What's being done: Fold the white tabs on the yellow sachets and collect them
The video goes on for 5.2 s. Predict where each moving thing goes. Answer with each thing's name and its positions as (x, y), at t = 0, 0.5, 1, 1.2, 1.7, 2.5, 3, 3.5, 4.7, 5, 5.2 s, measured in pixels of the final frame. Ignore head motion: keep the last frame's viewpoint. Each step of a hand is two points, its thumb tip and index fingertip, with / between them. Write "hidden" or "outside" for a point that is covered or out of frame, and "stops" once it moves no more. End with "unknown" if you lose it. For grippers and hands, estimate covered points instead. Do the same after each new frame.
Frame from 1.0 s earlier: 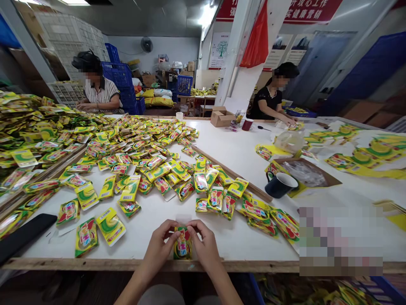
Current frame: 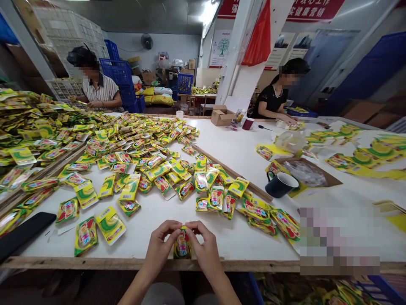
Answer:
yellow sachet: (182, 243) (304, 286) hidden hidden hidden hidden hidden hidden hidden hidden hidden
yellow sachet: (216, 197) (216, 197) (216, 197) (216, 197) (197, 219) (184, 241) (184, 242) (185, 243) hidden hidden hidden
yellow sachet: (202, 204) (202, 204) (202, 204) (202, 204) (202, 204) (202, 204) (202, 204) (202, 204) (192, 239) (188, 241) (187, 241)
left hand: (181, 229)/(184, 228) (179, 230)/(181, 227) (180, 233)/(182, 230) (188, 232)/(189, 229) (186, 227)/(182, 213) (181, 229)/(183, 221) (183, 225)/(185, 224) (183, 232)/(186, 228) (187, 235)/(188, 220) (185, 237)/(187, 222) (184, 235)/(187, 225)
right hand: (187, 227)/(184, 228) (294, 260)/(293, 257) (217, 210)/(222, 210) (217, 219)/(221, 219) (202, 231)/(206, 228) (192, 223)/(189, 217) (188, 223)/(186, 226) (188, 230)/(184, 229) (201, 230)/(202, 224) (196, 229)/(195, 224) (193, 224)/(191, 227)

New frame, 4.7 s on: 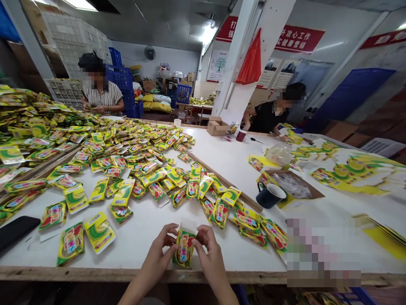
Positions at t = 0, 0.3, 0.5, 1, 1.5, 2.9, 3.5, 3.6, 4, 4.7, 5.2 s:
yellow sachet: (185, 247) (181, 249) (179, 248) (177, 249) (178, 247) hidden hidden hidden hidden hidden hidden
yellow sachet: (220, 213) (220, 213) (220, 213) (220, 213) (220, 213) (221, 212) (185, 248) (187, 249) (185, 249) (183, 250) outside
left hand: (179, 242)/(181, 227) (177, 245)/(180, 229) (177, 242)/(180, 232) (178, 236)/(181, 236) (177, 233)/(179, 232) (174, 246)/(175, 239) (183, 243)/(180, 226) (184, 245)/(185, 235) (180, 240)/(179, 230) (181, 239)/(184, 236) (180, 242)/(182, 238)
right hand: (193, 237)/(195, 231) (189, 236)/(188, 231) (186, 231)/(184, 235) (183, 236)/(180, 234) (184, 231)/(181, 232) (224, 221)/(230, 220) (195, 249)/(194, 232) (194, 243)/(189, 236) (191, 238)/(187, 230) (190, 237)/(187, 237) (282, 276)/(279, 274)

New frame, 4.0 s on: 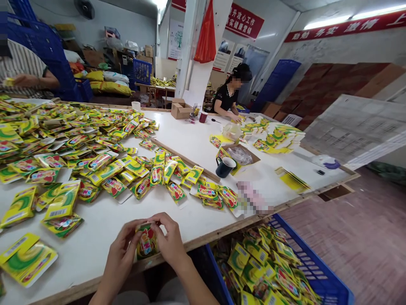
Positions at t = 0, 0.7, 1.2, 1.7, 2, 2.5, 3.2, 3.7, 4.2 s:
yellow sachet: (146, 241) (144, 242) (242, 258) hidden hidden hidden hidden hidden hidden
yellow sachet: (176, 192) (176, 192) (176, 192) (177, 196) (150, 233) (139, 243) (145, 241) (145, 239) (161, 237)
left hand: (141, 232)/(141, 222) (141, 232)/(146, 227) (142, 234)/(145, 229) (137, 235)/(141, 229) (146, 235)/(145, 218) (131, 233)/(136, 225) (135, 228)/(138, 221) (138, 221)/(141, 221) (135, 231)/(138, 222)
right hand: (153, 227)/(148, 221) (152, 226)/(148, 228) (230, 230)/(229, 229) (178, 200)/(175, 199) (156, 231)/(151, 237) (144, 232)/(143, 224) (147, 224)/(142, 223) (144, 219)/(142, 223) (166, 222)/(162, 223)

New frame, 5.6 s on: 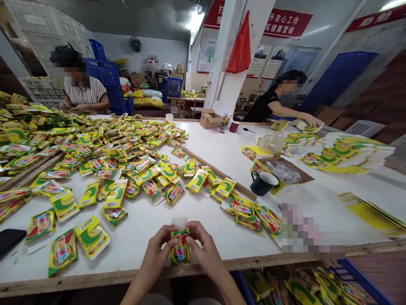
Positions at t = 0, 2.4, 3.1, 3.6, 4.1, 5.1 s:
yellow sachet: (174, 193) (177, 192) (182, 245) stops
left hand: (178, 237)/(178, 228) (177, 193)/(177, 185) (180, 237)/(183, 230) (178, 230)/(181, 230) (178, 225)/(181, 226) (178, 233)/(176, 227)
right hand: (187, 236)/(185, 227) (226, 240)/(222, 238) (189, 233)/(186, 228) (185, 230)/(181, 228) (185, 223)/(182, 227) (187, 230)/(184, 230)

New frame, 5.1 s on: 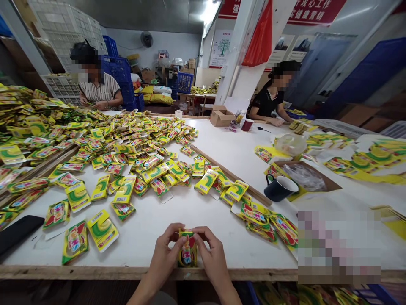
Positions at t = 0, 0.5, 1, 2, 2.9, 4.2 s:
yellow sachet: (187, 249) (218, 255) hidden hidden hidden hidden
yellow sachet: (124, 190) (124, 190) (148, 201) (188, 248) (186, 250) hidden
yellow sachet: (160, 187) (160, 187) (160, 187) (160, 187) (160, 187) (168, 202)
left hand: (186, 235)/(185, 229) (176, 227)/(175, 218) (151, 205)/(145, 196) (185, 240)/(190, 229) (184, 232)/(186, 232) (174, 204)/(177, 197)
right hand: (196, 233)/(192, 232) (215, 244)/(211, 239) unknown

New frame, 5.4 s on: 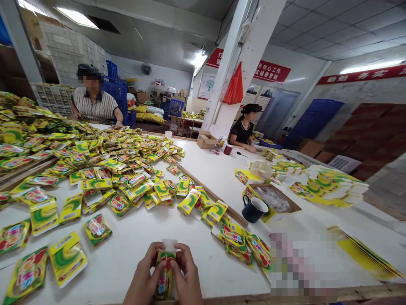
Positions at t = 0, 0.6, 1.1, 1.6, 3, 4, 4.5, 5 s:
yellow sachet: hidden hidden (144, 195) (144, 195) (144, 195) (144, 195) (144, 220) (154, 246)
left hand: (167, 259)/(167, 249) (167, 261)/(164, 250) (163, 262)/(164, 249) (164, 262)/(164, 255) (164, 254)/(165, 253) (150, 213)/(149, 202) (145, 225)/(138, 210) (160, 255)/(150, 232)

